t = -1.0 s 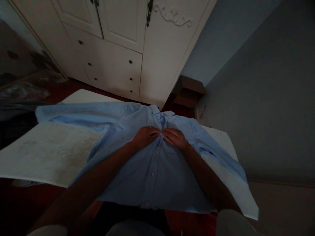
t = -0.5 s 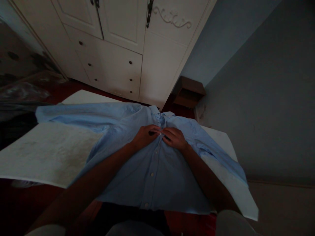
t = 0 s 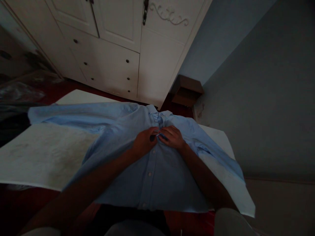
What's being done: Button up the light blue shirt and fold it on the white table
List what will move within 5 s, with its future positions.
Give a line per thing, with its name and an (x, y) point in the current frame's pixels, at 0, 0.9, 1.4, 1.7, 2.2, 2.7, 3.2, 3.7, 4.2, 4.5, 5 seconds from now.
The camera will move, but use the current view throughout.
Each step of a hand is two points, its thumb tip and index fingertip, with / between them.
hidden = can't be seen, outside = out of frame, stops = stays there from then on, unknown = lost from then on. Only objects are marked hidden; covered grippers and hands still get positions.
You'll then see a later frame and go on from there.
left hand: (156, 138)/(159, 129) (156, 137)/(158, 128) (157, 137)/(158, 134) (156, 138)/(156, 135) (155, 137)/(157, 136) (155, 134)/(158, 136) stops

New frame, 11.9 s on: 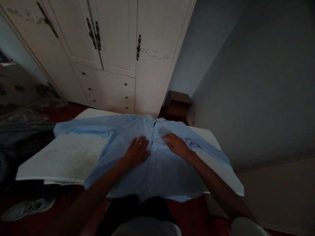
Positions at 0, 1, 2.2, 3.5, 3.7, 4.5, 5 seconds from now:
left hand: (149, 151)/(147, 140) (149, 164)/(145, 147) (141, 181)/(139, 165) (152, 132)/(155, 133) (152, 133)/(155, 133) (154, 136)/(155, 129) (153, 136)/(154, 127)
right hand: (166, 141)/(162, 138) (154, 152)/(153, 138) (160, 157)/(157, 144) (155, 134)/(153, 134) stops

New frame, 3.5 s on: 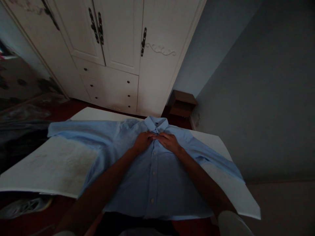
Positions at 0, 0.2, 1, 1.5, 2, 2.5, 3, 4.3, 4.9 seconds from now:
left hand: (154, 137)/(158, 138) (155, 138)/(159, 138) (157, 142)/(159, 134) (156, 141)/(158, 131) (157, 140)/(158, 132) (155, 139)/(156, 132) (155, 138)/(154, 136) (157, 139)/(157, 135) (156, 136)/(156, 138)

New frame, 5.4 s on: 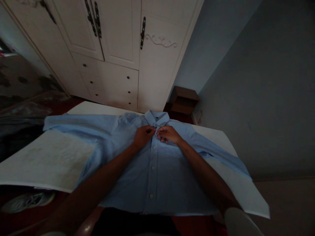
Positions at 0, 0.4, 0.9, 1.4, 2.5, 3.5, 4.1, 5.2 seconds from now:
left hand: (155, 130)/(156, 132) (154, 131)/(154, 131) (154, 130)/(153, 128) (156, 131)/(155, 129) (155, 131)/(155, 134) (155, 133)/(154, 133) (151, 132)/(149, 124) (153, 124)/(159, 122)
right hand: (157, 134)/(157, 134) (156, 134)/(157, 134) (159, 133)/(158, 134) (158, 133)/(157, 134) (158, 135)/(158, 135) (159, 130)/(161, 133) (175, 134)/(178, 133) (159, 125)/(154, 118)

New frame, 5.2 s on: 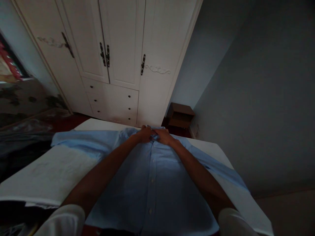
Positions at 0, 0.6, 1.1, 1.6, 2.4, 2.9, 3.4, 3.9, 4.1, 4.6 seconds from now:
left hand: (152, 138)/(158, 136) (152, 135)/(155, 136) (152, 136)/(155, 134) (153, 135)/(155, 135) (156, 132)/(157, 133) (154, 134)/(156, 127) (155, 132)/(156, 130) (156, 135)/(156, 131) (153, 137)/(154, 132) (153, 137)/(154, 133)
right hand: (158, 138)/(153, 132) (160, 136)/(155, 135) (158, 138)/(157, 138) (156, 136)/(156, 137) (157, 134)/(155, 132) (157, 135)/(155, 133) (157, 137)/(156, 135) stops

